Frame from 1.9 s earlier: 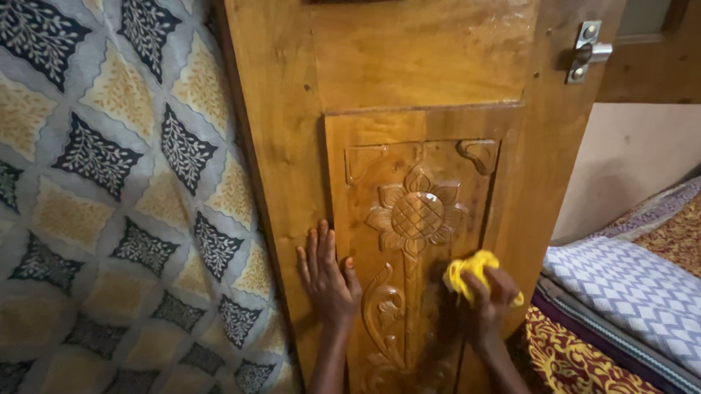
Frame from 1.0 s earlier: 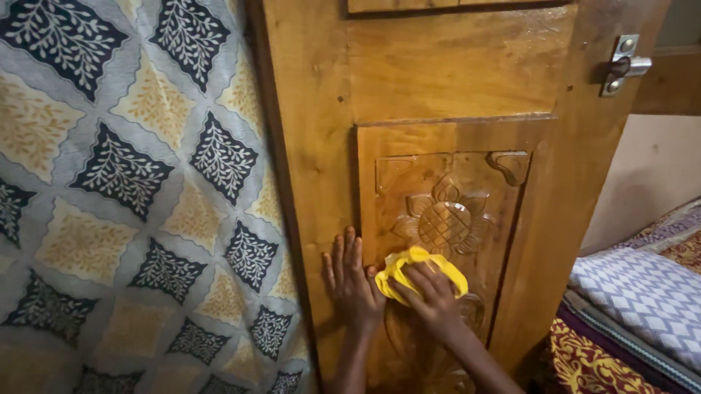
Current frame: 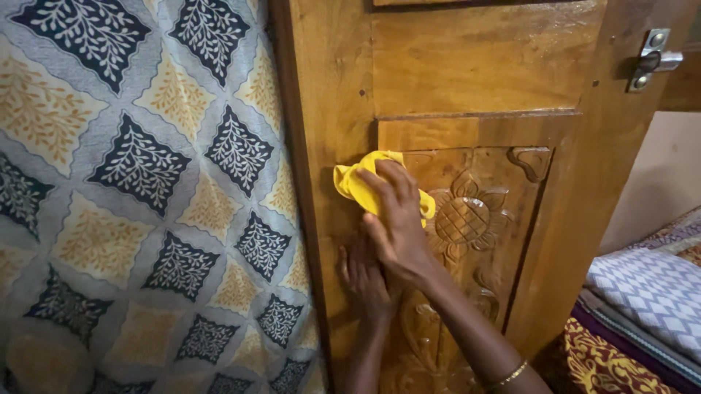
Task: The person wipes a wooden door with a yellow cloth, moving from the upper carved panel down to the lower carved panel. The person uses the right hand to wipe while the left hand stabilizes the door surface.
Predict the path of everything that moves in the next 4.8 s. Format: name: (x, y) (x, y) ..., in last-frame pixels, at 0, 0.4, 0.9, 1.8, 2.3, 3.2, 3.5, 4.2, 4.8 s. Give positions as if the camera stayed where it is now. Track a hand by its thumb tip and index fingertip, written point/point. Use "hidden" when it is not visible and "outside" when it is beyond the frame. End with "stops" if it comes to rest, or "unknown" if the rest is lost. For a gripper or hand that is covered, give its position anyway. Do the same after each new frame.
yellow cloth: (378, 184) (372, 181) (382, 190) (342, 158) (366, 236) (367, 176) (368, 277) (360, 336) (352, 214)
left hand: (388, 260)/(368, 235) (391, 233)/(371, 198) (384, 210)/(375, 170) (352, 186)/(355, 156) (382, 253)/(390, 231) (381, 197)/(381, 162) (380, 292)/(381, 265) (375, 349)/(372, 326) (360, 236)/(364, 200)
right hand: (367, 215)/(364, 177) (395, 217)/(389, 166) (424, 172)/(422, 130) (423, 179)/(422, 140) (424, 180)/(423, 137) (420, 182)/(422, 143) (422, 176)/(421, 136) (419, 179)/(419, 135) (411, 208)/(415, 169)

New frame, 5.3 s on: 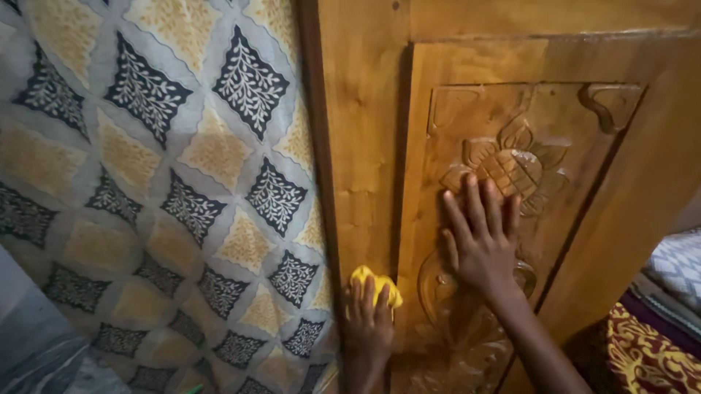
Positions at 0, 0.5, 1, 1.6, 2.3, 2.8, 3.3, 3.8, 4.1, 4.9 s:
yellow cloth: (375, 289) (363, 248) (430, 231) (495, 206) (470, 157) (616, 122) (542, 302) (667, 106) (635, 153) (610, 239)
left hand: (388, 309)/(383, 287) (372, 265)/(373, 239) (418, 244)/(409, 208) (422, 195)/(399, 160) (418, 207)/(401, 172) (416, 207)/(400, 171) (416, 207)/(400, 171) (416, 207)/(400, 171) (416, 207)/(398, 172) (414, 212)/(397, 177)
right hand: (444, 225)/(450, 188) (444, 226)/(447, 191) (458, 268)/(481, 216) (478, 235)/(475, 205) (454, 188)/(446, 159) (570, 158)/(589, 123) (531, 317)/(533, 295) (635, 148)/(648, 114) (613, 186)/(618, 160) (576, 259)/(603, 238)

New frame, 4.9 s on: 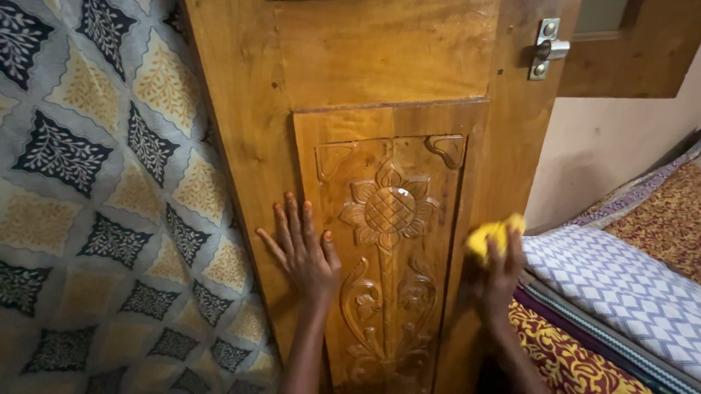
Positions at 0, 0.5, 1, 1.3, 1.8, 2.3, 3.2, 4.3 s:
yellow cloth: (495, 239) (461, 177) (451, 305) (447, 333) (440, 226) (430, 301) (434, 328) (401, 297)
left hand: (324, 231)/(305, 201) (327, 231)/(305, 204) (337, 264)/(313, 238) (344, 284)/(318, 258) (345, 294)/(317, 264) (346, 304)/(318, 273) stops
right hand: (474, 258)/(489, 238) (460, 209)/(452, 182) (444, 325)/(442, 310) (436, 349)/(435, 332) (440, 253)/(430, 231) (434, 324)/(418, 302) (426, 347)/(415, 329) (396, 320)/(387, 302)

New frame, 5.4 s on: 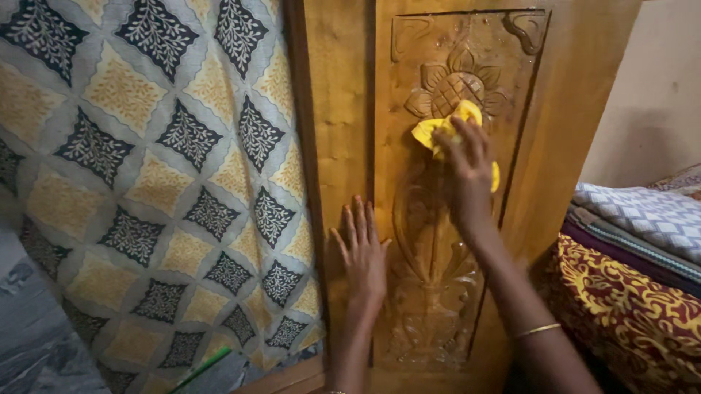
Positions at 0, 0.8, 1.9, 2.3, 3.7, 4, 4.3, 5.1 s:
yellow cloth: (455, 134) (427, 271) (455, 263) (469, 214) (447, 297) (487, 256) (497, 209) (528, 187)
left hand: (392, 240)/(366, 202) (380, 242)/(370, 205) (391, 253)/(369, 209) (390, 254)/(368, 215) (401, 274)/(363, 228) (405, 279)/(361, 229) stops
right hand: (439, 161)/(434, 139) (420, 298)/(410, 280) (456, 285)/(440, 277) (459, 238)/(449, 212) (449, 330)/(437, 318) (485, 280)/(468, 266) (496, 232)/(483, 212) (527, 208)/(530, 183)

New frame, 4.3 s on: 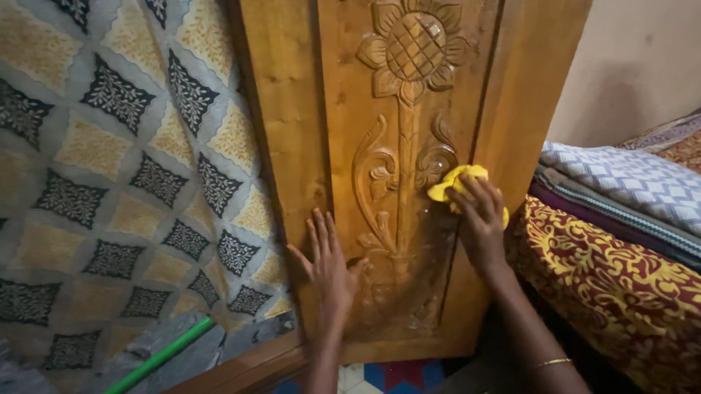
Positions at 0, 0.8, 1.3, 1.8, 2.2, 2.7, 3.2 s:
yellow cloth: (467, 189) (499, 166) (474, 241) (498, 177) (519, 46) (486, 212) (522, 136)
left hand: (370, 261)/(324, 212) (370, 263)/(324, 216) (373, 247)/(322, 217) (407, 209)/(382, 171) (419, 104)/(401, 49) (420, 106)/(396, 55) (420, 110)/(398, 59)
right hand: (465, 212)/(452, 192) (498, 187)/(500, 162) (467, 263)/(472, 236) (487, 195)/(495, 171) (508, 86)/(507, 49) (476, 230)/(480, 211) (510, 165)/(516, 133)

